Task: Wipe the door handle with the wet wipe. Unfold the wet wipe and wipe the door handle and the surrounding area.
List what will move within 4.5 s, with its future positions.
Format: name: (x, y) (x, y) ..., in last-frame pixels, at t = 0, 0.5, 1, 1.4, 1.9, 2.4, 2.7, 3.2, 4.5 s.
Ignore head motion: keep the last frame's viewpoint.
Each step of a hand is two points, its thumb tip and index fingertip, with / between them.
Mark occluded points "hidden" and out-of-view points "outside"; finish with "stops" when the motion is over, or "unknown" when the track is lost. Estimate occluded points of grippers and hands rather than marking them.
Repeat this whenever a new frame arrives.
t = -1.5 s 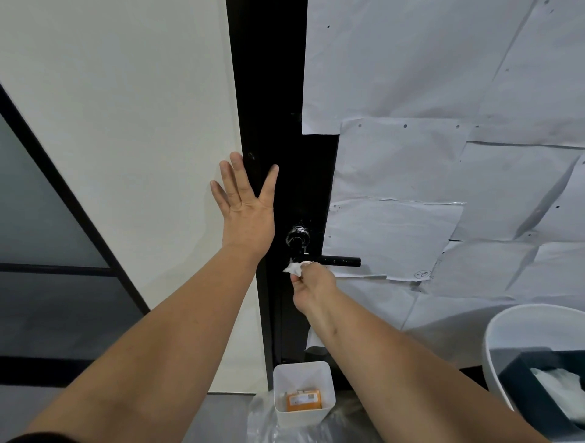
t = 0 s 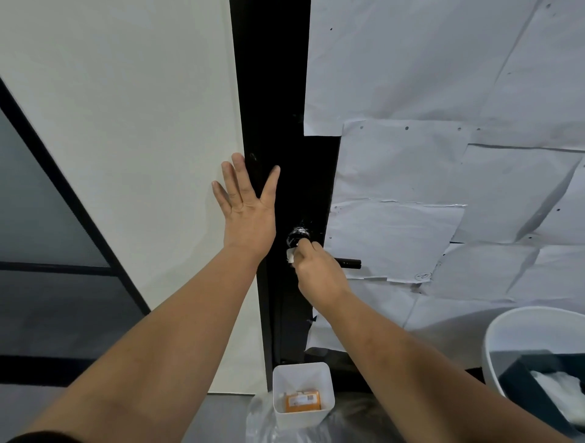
white wet wipe: (292, 255) (301, 255) (301, 256) (296, 245) (296, 235) (312, 249) (317, 252) (301, 234) (284, 264)
left hand: (256, 210)/(268, 162) (259, 220)/(268, 177) (266, 219)/(267, 206) (285, 229)/(284, 233) (270, 222)/(271, 227) (282, 260)/(296, 254) (301, 254)/(304, 247) (272, 216)/(278, 220) (283, 248)/(287, 241)
right hand: (317, 277)/(303, 269) (318, 267)/(307, 259) (310, 255)/(303, 250) (303, 244)/(298, 235) (316, 250)/(313, 248) (335, 244)/(329, 232) (323, 239)/(317, 232) (329, 252)/(323, 248) (307, 270)/(285, 267)

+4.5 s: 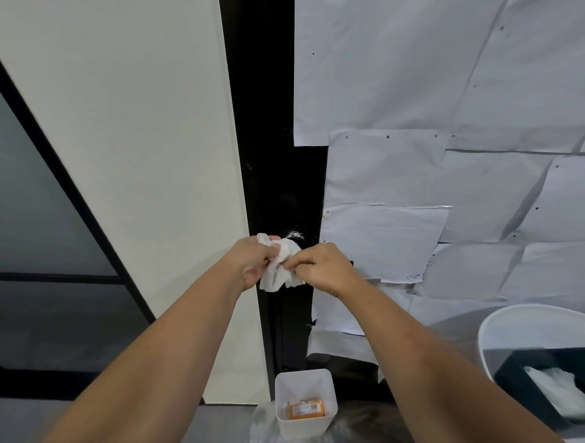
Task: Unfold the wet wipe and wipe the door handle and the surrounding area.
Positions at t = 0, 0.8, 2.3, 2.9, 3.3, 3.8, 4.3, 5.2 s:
white wet wipe: (279, 265) (293, 233) (293, 239) (284, 243) (287, 243) (293, 243) (300, 237) (306, 243)
left hand: (278, 251)/(282, 245) (291, 240)/(295, 227) (283, 239)/(282, 242) (288, 242)/(285, 252) (289, 245)/(287, 248) (289, 243)/(284, 239) (298, 243)/(302, 245) (290, 247)/(304, 240)
right hand: (299, 269)/(279, 266) (330, 267)/(317, 258) (332, 269)/(319, 263) (330, 265)/(318, 261) (327, 263)/(318, 259) (330, 266)/(318, 257) (332, 269)/(322, 266) (331, 268)/(323, 265)

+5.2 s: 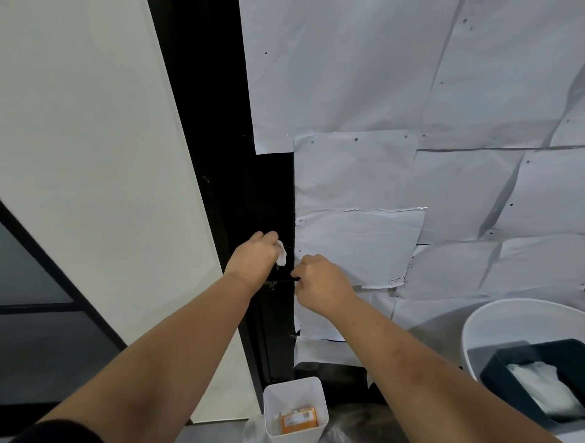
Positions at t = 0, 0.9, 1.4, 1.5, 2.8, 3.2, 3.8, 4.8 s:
white wet wipe: (281, 254) (282, 254) (283, 254) (283, 253) (288, 256) (286, 253) (280, 247) (273, 265)
left hand: (264, 260)/(278, 251) (273, 259)/(285, 254) (265, 264)/(279, 253) (266, 263)/(280, 248) (269, 260)/(282, 255) (270, 264)/(280, 253) (267, 260)/(273, 251) (265, 264)/(272, 266)

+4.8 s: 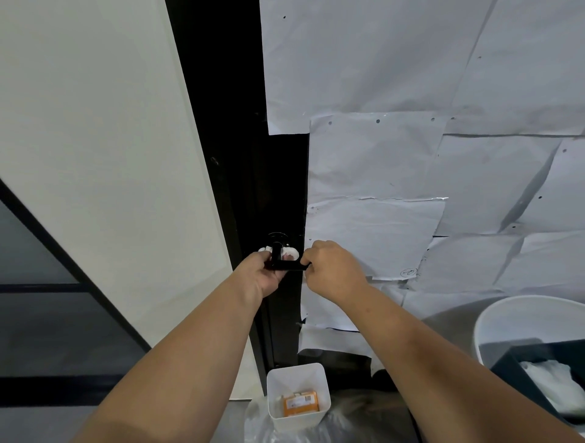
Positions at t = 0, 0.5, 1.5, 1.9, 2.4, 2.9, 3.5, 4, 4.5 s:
white wet wipe: (282, 253) (280, 251) (274, 245) (284, 244) (280, 240) (276, 245) (272, 245) (276, 246) (263, 244)
left hand: (274, 252)/(281, 254) (275, 249)/(277, 251) (283, 243)/(274, 248) (281, 247)/(269, 249) (277, 240)/(272, 254) (284, 249)/(274, 250) (273, 248)/(271, 256) (283, 248)/(275, 249) (262, 243)/(267, 246)

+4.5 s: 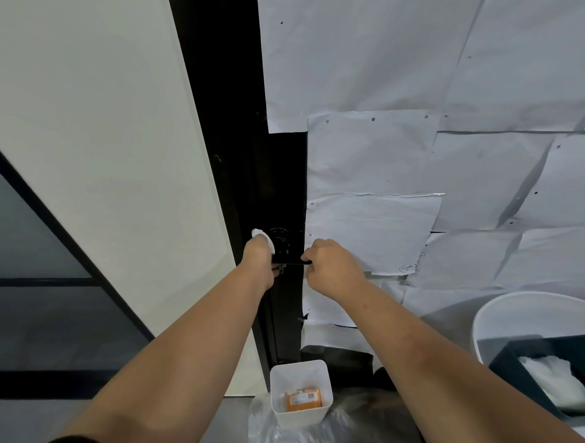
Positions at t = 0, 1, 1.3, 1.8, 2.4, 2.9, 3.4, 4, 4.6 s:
white wet wipe: (264, 239) (279, 232) (280, 234) (284, 232) (271, 237) (276, 243) (285, 260) (292, 247) (277, 253)
left hand: (264, 238)/(268, 242) (272, 235)/(268, 237) (262, 258)/(270, 240) (268, 256)/(275, 229) (274, 238)/(275, 247) (277, 241)/(280, 251) (284, 265)/(281, 259) (291, 253)/(291, 249) (277, 261)/(277, 255)

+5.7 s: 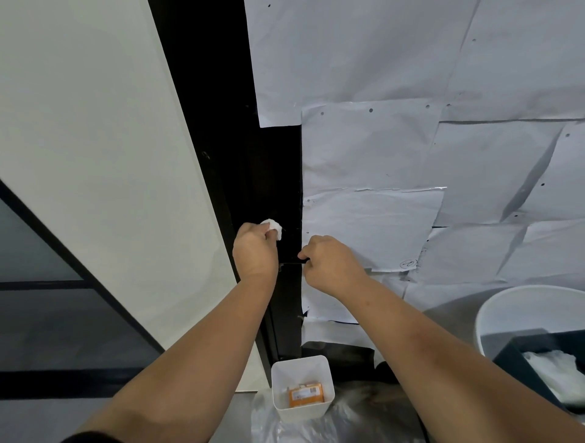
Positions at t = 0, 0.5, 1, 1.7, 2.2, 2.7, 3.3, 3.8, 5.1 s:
white wet wipe: (273, 228) (288, 233) (260, 258) (275, 238) (277, 241) (275, 253) (276, 258) (282, 260) (232, 229)
left hand: (267, 228)/(265, 229) (272, 242)/(283, 236) (246, 259)/(253, 272) (278, 242)/(272, 246) (277, 244)/(273, 251) (279, 254)/(272, 259) (278, 258)/(275, 264) (277, 265)/(282, 255) (210, 174)/(197, 137)
right hand: (313, 261)/(304, 258) (315, 265)/(301, 258) (312, 257)/(301, 256) (318, 268)/(303, 255) (316, 266)/(302, 253) (316, 264)/(301, 253) (318, 265)/(301, 252) (296, 247)/(290, 233) (239, 227)/(233, 226)

